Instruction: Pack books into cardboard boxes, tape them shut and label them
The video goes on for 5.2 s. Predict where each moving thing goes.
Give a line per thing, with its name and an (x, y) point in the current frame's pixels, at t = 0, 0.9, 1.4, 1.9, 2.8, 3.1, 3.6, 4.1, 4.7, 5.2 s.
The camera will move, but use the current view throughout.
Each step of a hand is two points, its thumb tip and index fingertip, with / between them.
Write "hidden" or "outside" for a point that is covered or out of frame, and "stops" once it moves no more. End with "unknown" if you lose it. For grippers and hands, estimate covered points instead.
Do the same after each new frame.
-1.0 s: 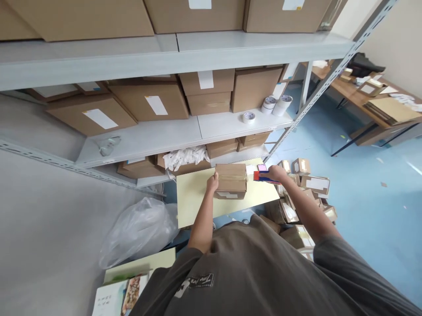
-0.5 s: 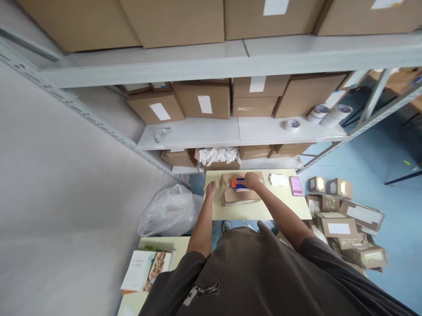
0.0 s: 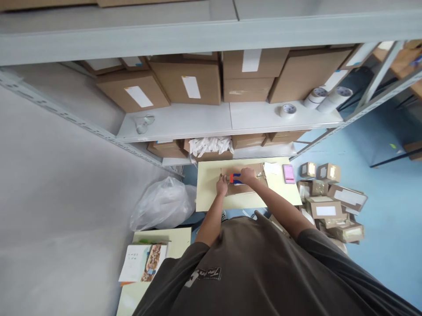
small cardboard box: (241, 181) (238, 171) (223, 176) (242, 172) (241, 170) (241, 170) (246, 173) stops
orange and blue tape dispenser: (236, 178) (258, 169) (221, 172) (273, 171) (275, 189) stops
left hand: (225, 174)/(223, 173) (217, 172)/(218, 175) (209, 168)/(211, 167) (228, 164)/(228, 166) (229, 163)/(228, 165) (229, 162)/(228, 165) (232, 165)/(233, 166) (239, 180)/(235, 173) (239, 182)/(232, 173) (272, 170)/(269, 165)
right hand: (231, 180)/(241, 175) (256, 167)/(266, 171) (216, 172)/(227, 166) (267, 169)/(277, 167) (271, 190)/(271, 187) (258, 170)/(257, 166) (259, 170)/(260, 165) (262, 184)/(261, 180) (260, 183)/(264, 178) (276, 176)/(277, 170)

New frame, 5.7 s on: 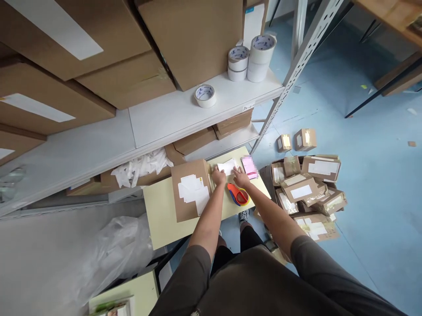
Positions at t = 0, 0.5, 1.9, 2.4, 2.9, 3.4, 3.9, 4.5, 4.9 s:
white adhesive label: hidden hidden hidden (162, 209) (140, 200) (153, 197) (166, 215) (175, 216) (189, 215)
right hand: (235, 179)/(231, 170) (240, 173)/(238, 165) (221, 167)/(221, 162) (165, 216)/(178, 211) (163, 214)/(168, 208) (166, 219)/(174, 216) (174, 223)/(179, 218) (186, 222)/(190, 219) (201, 217)/(202, 215)

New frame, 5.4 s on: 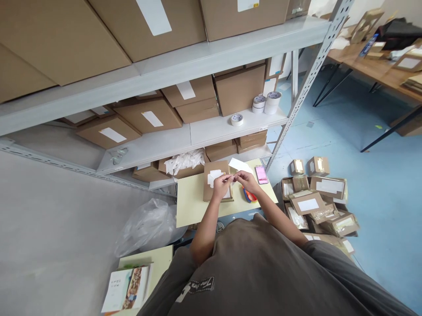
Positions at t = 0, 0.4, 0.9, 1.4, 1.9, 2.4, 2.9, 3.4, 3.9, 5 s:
white adhesive label: (228, 177) (244, 176) (257, 178) (254, 172) (190, 166) (57, 181) (19, 192) (71, 163) (182, 181) (134, 182)
label backing paper: hidden hidden hidden (245, 180) (234, 175) (188, 172) hidden hidden hidden hidden
left hand: (233, 176)/(234, 176) (240, 180)/(240, 179) (243, 180)/(242, 179) (238, 178)/(238, 181) (199, 171)/(201, 173) (167, 187)/(172, 188) (157, 192)/(162, 193) (205, 193)/(203, 189) (204, 197)/(203, 201) (211, 190)/(212, 193)
right hand: (235, 176)/(235, 180) (239, 178)/(239, 182) (245, 181)/(246, 182) (246, 179)/(248, 182) (236, 176)/(241, 176) (185, 170)/(190, 169) (175, 172)/(178, 173) (201, 184)/(205, 187) (207, 200)/(212, 199) (220, 195)/(220, 199)

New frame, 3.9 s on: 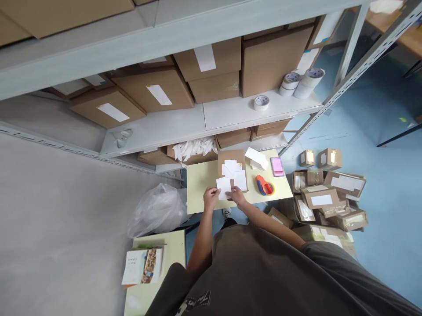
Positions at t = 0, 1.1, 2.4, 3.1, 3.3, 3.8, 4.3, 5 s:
small cardboard box: (232, 171) (232, 171) (232, 171) (226, 171) (221, 171) (214, 174) (252, 175) (346, 234)
white adhesive label: (224, 188) (166, 192) (171, 190) (119, 195) (119, 195) hidden hidden hidden
left hand: (220, 189)/(219, 192) (225, 181)/(226, 184) (224, 179)/(222, 179) (218, 184)/(220, 176) (208, 182)/(210, 177) (206, 192)/(206, 183) (238, 196)/(242, 183) (353, 231)/(353, 218)
right hand: (223, 192)/(228, 191) (234, 187)/(235, 191) (235, 186)/(237, 184) (230, 197)/(225, 189) (233, 183)/(238, 176) (219, 187)/(223, 178) (258, 209)/(267, 197) (372, 275)/(375, 271)

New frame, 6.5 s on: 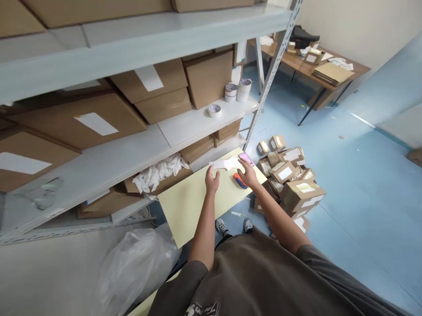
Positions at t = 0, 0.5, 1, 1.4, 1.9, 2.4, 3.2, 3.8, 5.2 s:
orange and blue tape dispenser: (240, 181) (242, 179) (242, 174) (236, 166) (222, 166) (215, 162) (221, 143) (200, 122) (201, 123)
left hand: (218, 170)/(214, 164) (231, 185)/(228, 179) (230, 186)/(227, 181) (222, 165)/(222, 162) (211, 172)/(211, 169) (197, 156)/(205, 161) (210, 143)/(210, 140) (197, 160)/(179, 151) (211, 176)/(204, 168)
right hand: (238, 169)/(237, 159) (243, 183)/(243, 182) (244, 180)/(243, 174) (237, 174)/(235, 162) (221, 176)/(224, 169) (217, 171)/(218, 164) (225, 151)/(222, 144) (204, 128)/(200, 120) (236, 155)/(230, 148)

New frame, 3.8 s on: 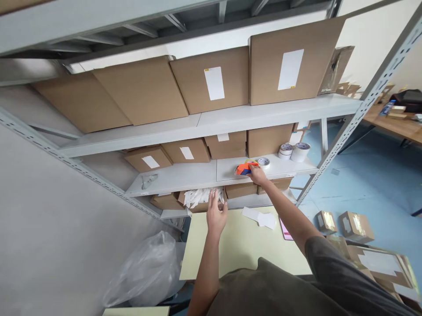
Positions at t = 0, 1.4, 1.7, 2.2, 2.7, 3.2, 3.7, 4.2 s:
left hand: (226, 202)/(217, 188) (234, 222)/(232, 210) (215, 247)/(209, 234) (165, 305)/(156, 289) outside outside outside outside
right hand: (248, 174)/(248, 167) (269, 213)/(266, 203) (244, 225)/(239, 215) (195, 266)/(189, 253) outside outside outside outside

